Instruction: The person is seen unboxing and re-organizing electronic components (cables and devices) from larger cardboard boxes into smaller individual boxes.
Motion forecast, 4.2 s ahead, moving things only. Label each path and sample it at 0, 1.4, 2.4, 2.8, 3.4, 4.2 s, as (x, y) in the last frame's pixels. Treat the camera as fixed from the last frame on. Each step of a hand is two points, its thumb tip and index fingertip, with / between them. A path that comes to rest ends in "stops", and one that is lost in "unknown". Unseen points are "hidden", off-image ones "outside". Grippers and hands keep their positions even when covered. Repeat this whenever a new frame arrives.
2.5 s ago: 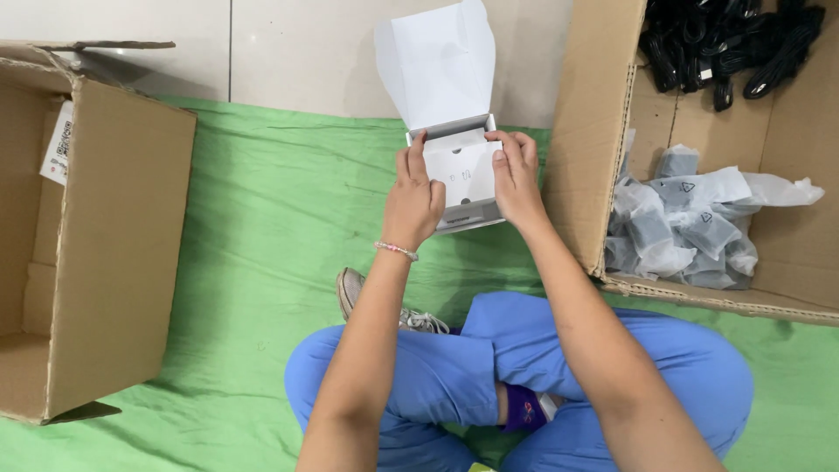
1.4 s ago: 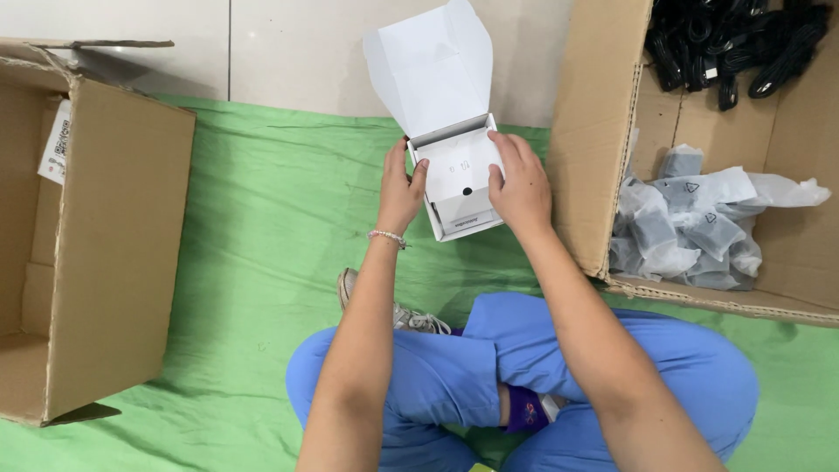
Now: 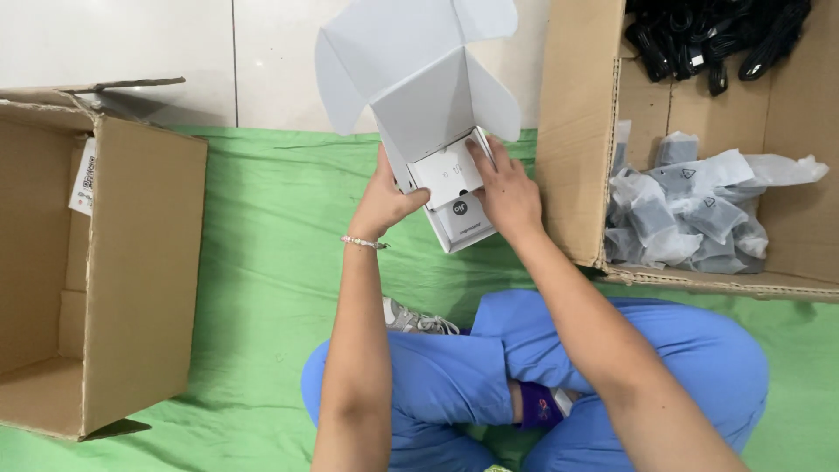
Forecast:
white JioVoiceBox product box: (448, 181) (449, 171) (449, 165) (424, 180) (434, 190) (430, 185)
left hand: (430, 191)/(404, 132) (430, 202)/(399, 140) (426, 203)/(401, 147) (386, 162)/(386, 134) (420, 188)/(381, 139) (422, 219)/(410, 222)
right hand: (480, 196)/(472, 141) (489, 162)/(486, 154) (485, 164)/(489, 135) (475, 190)/(466, 145) (460, 198)/(476, 134) (457, 213)/(466, 213)

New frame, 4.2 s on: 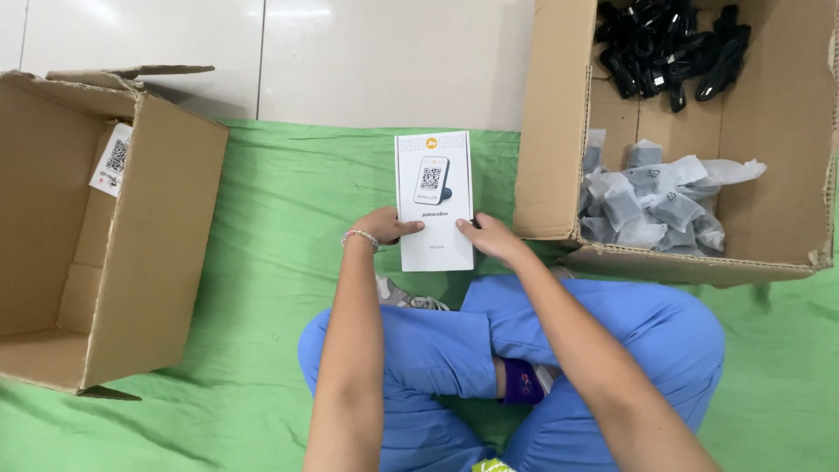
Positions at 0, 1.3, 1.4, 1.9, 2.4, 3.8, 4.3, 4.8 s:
white JioVoiceBox product box: (434, 197) (429, 147) (427, 147) (426, 128) (446, 110) (434, 118) (580, 72) outside
left hand: (425, 226)/(413, 230) (395, 163)/(389, 173) (392, 162)/(386, 158) (390, 136)/(386, 131) (409, 117)/(400, 95) (406, 124)/(398, 111) (517, 111)/(500, 81) outside
right hand: (457, 223)/(466, 225) (481, 175)/(483, 138) (476, 175)/(482, 129) (464, 150)/(471, 109) (490, 113)/(496, 81) (457, 164)/(466, 118) (596, 129)/(642, 86) outside

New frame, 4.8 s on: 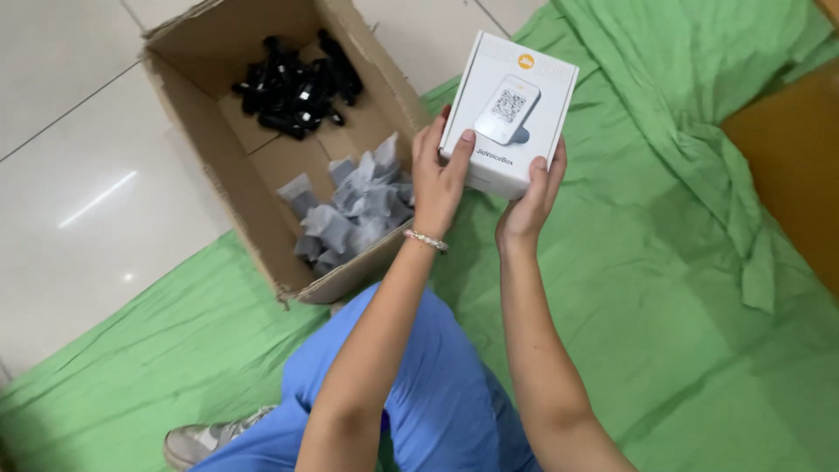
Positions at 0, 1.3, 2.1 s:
white JioVoiceBox product box: (509, 114) (616, 29) (616, 29)
left hand: (465, 138)/(444, 114) (338, 140)/(331, 113) (348, 205)/(345, 194)
right hand: (538, 161)/(554, 134) (348, 137)/(339, 117) (367, 211)/(361, 207)

